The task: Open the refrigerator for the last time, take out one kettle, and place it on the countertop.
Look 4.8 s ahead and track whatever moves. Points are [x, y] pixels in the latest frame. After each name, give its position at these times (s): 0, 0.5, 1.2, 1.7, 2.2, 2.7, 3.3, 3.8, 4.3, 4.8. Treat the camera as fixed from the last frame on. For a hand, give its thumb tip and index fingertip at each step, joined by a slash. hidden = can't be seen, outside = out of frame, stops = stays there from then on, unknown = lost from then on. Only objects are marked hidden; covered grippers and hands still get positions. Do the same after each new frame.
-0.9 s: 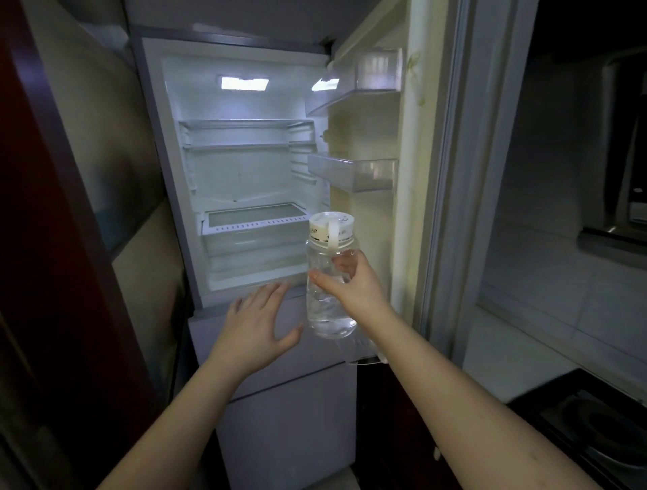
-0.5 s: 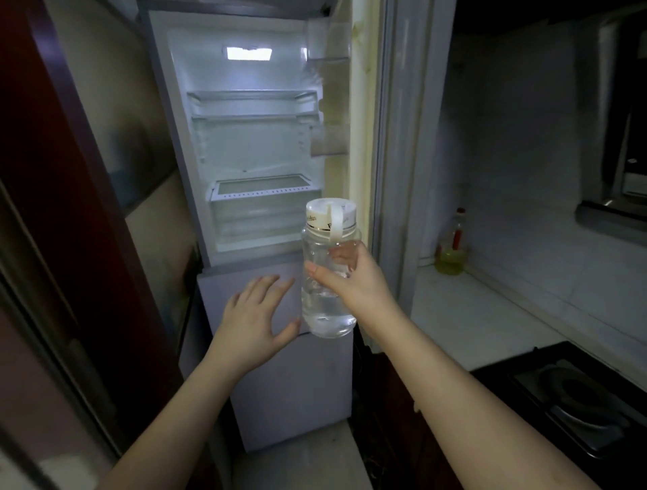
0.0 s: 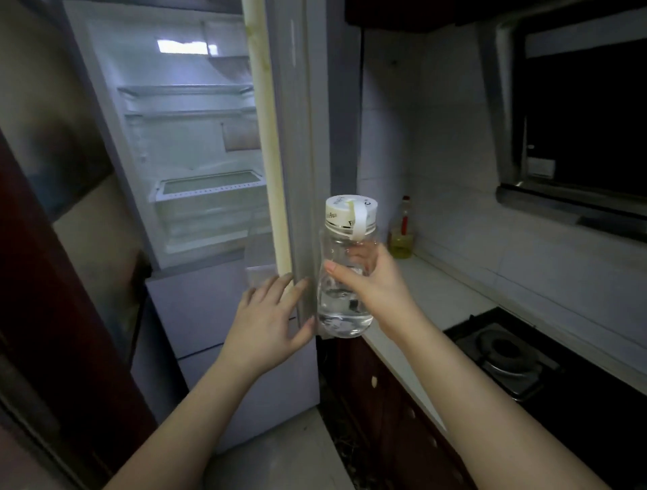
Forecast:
clear water bottle with white lid and strap: [347, 268] [523, 317] hidden hidden hidden hidden hidden hidden hidden hidden
left hand: [313, 320]/[303, 285] [466, 358]/[458, 301] outside unknown
right hand: [325, 266]/[346, 242] [494, 308]/[526, 284] unknown

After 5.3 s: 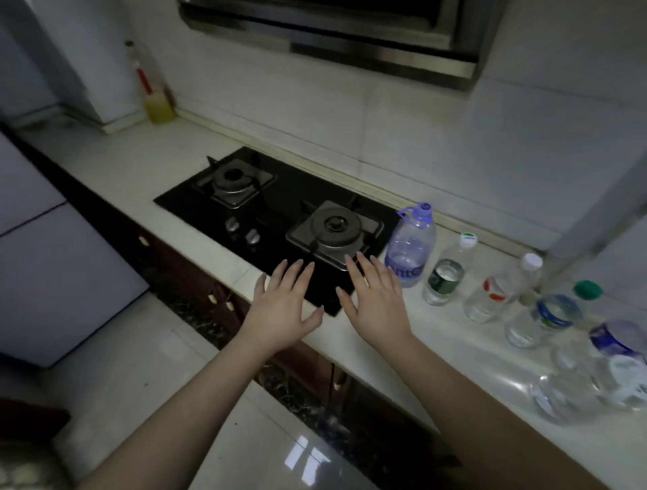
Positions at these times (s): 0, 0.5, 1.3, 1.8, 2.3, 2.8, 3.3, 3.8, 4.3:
left hand: [323, 305]/[309, 259] [165, 297]/[141, 259] outside outside outside outside outside outside outside
right hand: [341, 289]/[352, 259] [185, 271]/[197, 239] [3, 215]/outside outside outside outside outside outside outside

